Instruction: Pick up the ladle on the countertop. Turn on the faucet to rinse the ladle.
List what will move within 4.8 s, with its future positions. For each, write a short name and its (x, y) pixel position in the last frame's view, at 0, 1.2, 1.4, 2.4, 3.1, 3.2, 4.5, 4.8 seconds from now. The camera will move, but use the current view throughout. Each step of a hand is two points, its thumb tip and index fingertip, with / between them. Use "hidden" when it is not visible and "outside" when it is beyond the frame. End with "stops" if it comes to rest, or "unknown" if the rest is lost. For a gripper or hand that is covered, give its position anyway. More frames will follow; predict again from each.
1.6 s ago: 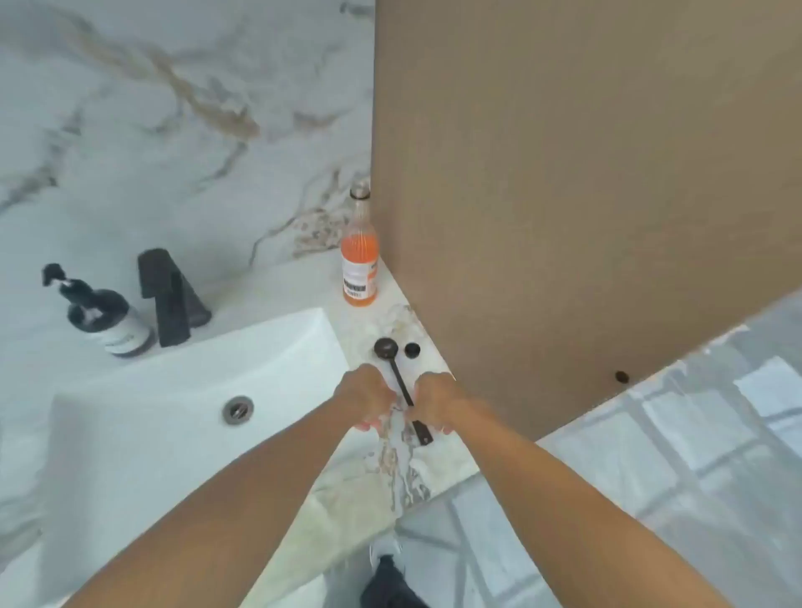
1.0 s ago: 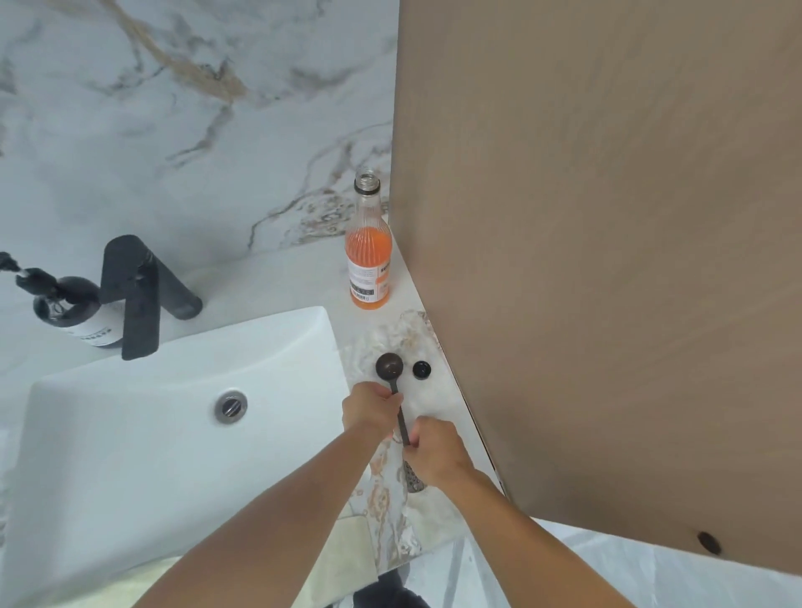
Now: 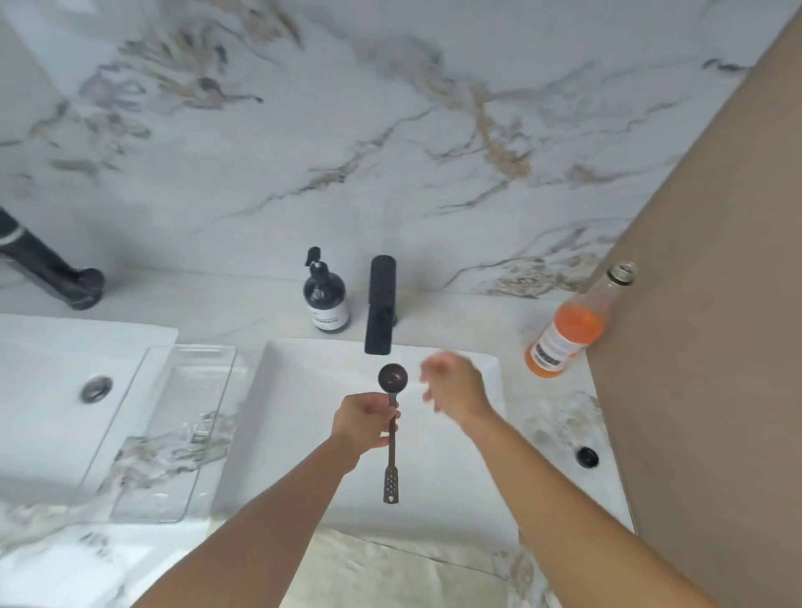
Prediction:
dark long-handled ladle: (392, 432) (376, 424) (372, 427) (372, 424) (355, 404) (353, 405) (353, 332) (349, 335)
left hand: (389, 419)/(399, 415) (376, 408)/(383, 409) (374, 405)/(378, 406) (371, 365)/(383, 386) (377, 378)/(385, 391) (372, 381)/(380, 395) (358, 340)/(362, 354) (360, 340)/(368, 348)
right hand: (430, 372)/(421, 378) (391, 361)/(390, 351) (374, 381)/(376, 379) (377, 366)/(377, 371) (379, 375)/(380, 376) (376, 374)/(379, 380) (368, 385)/(373, 382) (376, 365)/(379, 365)

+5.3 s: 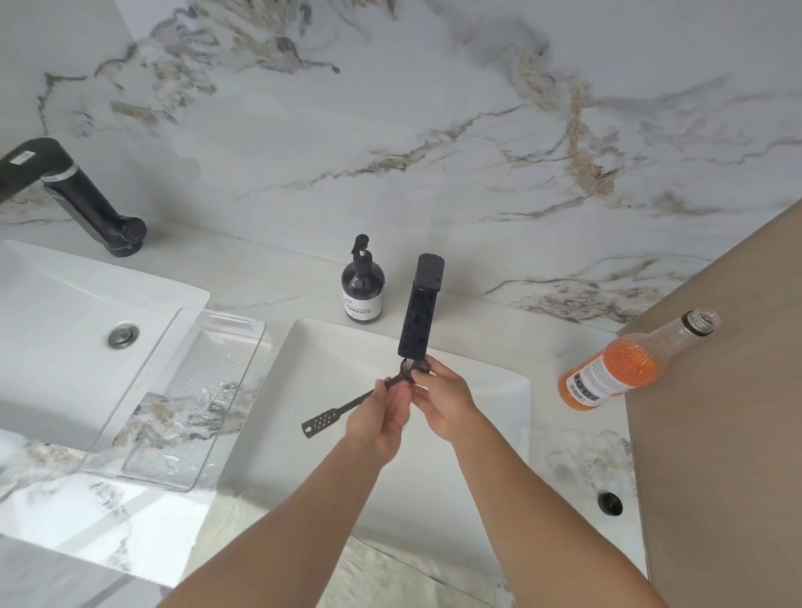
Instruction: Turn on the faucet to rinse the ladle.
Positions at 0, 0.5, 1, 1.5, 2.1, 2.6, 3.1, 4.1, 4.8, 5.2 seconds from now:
dark long-handled ladle: (366, 396) (377, 400) (398, 382) (407, 363) (464, 371) (399, 371) (358, 378) (416, 369) (458, 376) (368, 373)
left hand: (385, 382)/(400, 383) (396, 378)/(398, 393) (431, 364)/(420, 385) (381, 365)/(380, 370) (415, 364)/(424, 364) (353, 366)/(358, 379) (342, 374)/(334, 397) (374, 363)/(374, 371) (407, 362)/(411, 364) (321, 378)/(325, 377)
right hand: (409, 376)/(405, 359) (406, 370)/(400, 359) (443, 366)/(442, 348) (458, 372)/(457, 359) (521, 391)/(515, 379) (460, 354)/(453, 365) (391, 353)/(390, 363) (476, 368)/(467, 370) (517, 383)/(507, 385) (455, 318)/(459, 274)

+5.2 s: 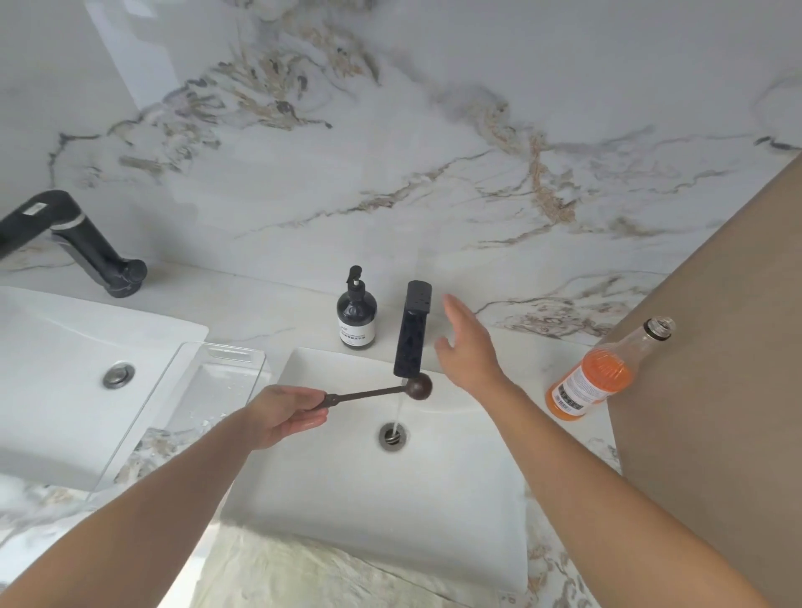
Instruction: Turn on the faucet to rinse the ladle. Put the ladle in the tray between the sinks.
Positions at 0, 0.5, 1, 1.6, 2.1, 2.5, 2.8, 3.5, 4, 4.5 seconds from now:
dark long-handled ladle: (366, 395) (350, 416) (393, 448) (418, 467) (437, 476) (438, 485) (425, 479) (193, 422) (198, 425) (198, 431)
left hand: (322, 402)/(326, 401) (303, 428)/(309, 428) (361, 462)/(365, 473) (411, 494)/(413, 503) (446, 512)/(446, 508) (429, 520)/(430, 525) (422, 507)/(425, 516) (188, 450)/(182, 459) (194, 450)/(172, 451) (193, 452)/(187, 446)
right hand: (445, 337)/(446, 297) (436, 356)/(419, 320) (444, 403)/(440, 406) (442, 454)/(443, 447) (430, 456)/(433, 452) (434, 467)/(439, 465) (427, 462)/(421, 458) (194, 409)/(207, 401) (205, 412)/(209, 408) (207, 420)/(200, 420)

